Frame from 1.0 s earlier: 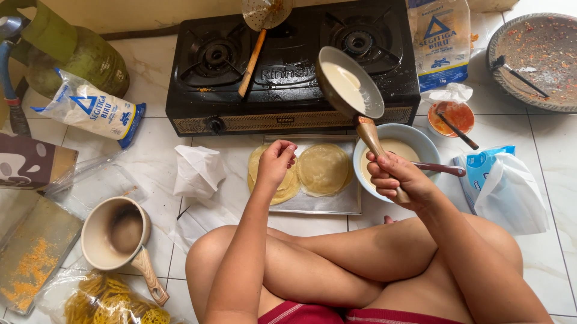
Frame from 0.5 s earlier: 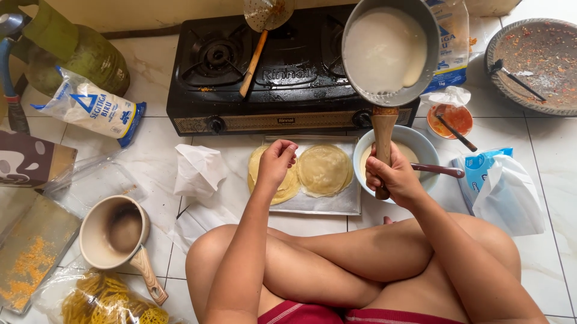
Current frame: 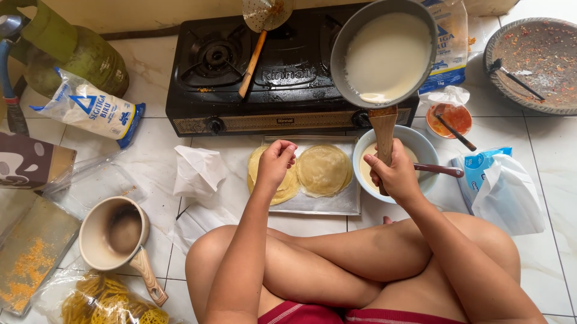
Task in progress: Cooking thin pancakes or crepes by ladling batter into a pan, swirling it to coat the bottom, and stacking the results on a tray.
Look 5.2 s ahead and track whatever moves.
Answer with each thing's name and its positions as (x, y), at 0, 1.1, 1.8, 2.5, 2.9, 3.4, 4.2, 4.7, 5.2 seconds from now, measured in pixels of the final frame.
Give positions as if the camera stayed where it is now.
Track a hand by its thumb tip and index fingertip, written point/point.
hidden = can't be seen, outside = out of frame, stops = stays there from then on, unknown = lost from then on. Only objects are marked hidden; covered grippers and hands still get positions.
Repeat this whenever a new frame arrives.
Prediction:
small gray frying pan with wooden handle: (384, 59) (362, 103) (355, 83) (378, 58) (361, 70) (353, 94) (353, 97) (364, 79) (359, 43)
right hand: (367, 156)/(377, 151) (384, 168)/(378, 165) (369, 157)/(364, 165) (361, 155)/(368, 154) (358, 161)/(371, 156) (361, 169)/(369, 170) (362, 162)/(364, 163) (361, 148)/(366, 150) (357, 107)/(361, 110)

